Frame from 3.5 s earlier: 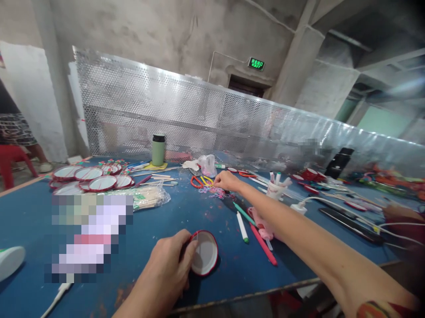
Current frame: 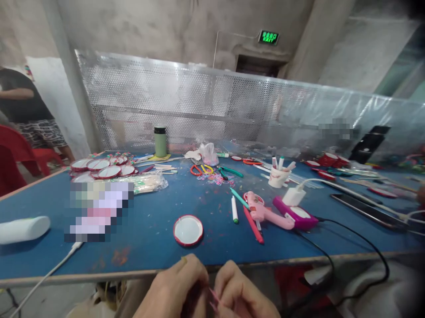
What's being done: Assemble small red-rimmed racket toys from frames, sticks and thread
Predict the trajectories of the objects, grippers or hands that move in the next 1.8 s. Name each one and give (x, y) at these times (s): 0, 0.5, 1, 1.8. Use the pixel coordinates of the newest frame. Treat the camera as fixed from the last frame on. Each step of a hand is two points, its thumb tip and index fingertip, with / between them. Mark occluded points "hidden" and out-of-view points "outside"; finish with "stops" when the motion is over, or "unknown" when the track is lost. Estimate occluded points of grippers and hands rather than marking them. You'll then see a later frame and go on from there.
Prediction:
red-rimmed round white frame: (188, 231) (188, 231) (190, 226) outside
thin pink thread: (214, 297) (222, 299) (231, 302) outside
left hand: (201, 281)/(201, 296) (200, 289)/(203, 292) (195, 241)/(184, 223) outside/(215, 310)

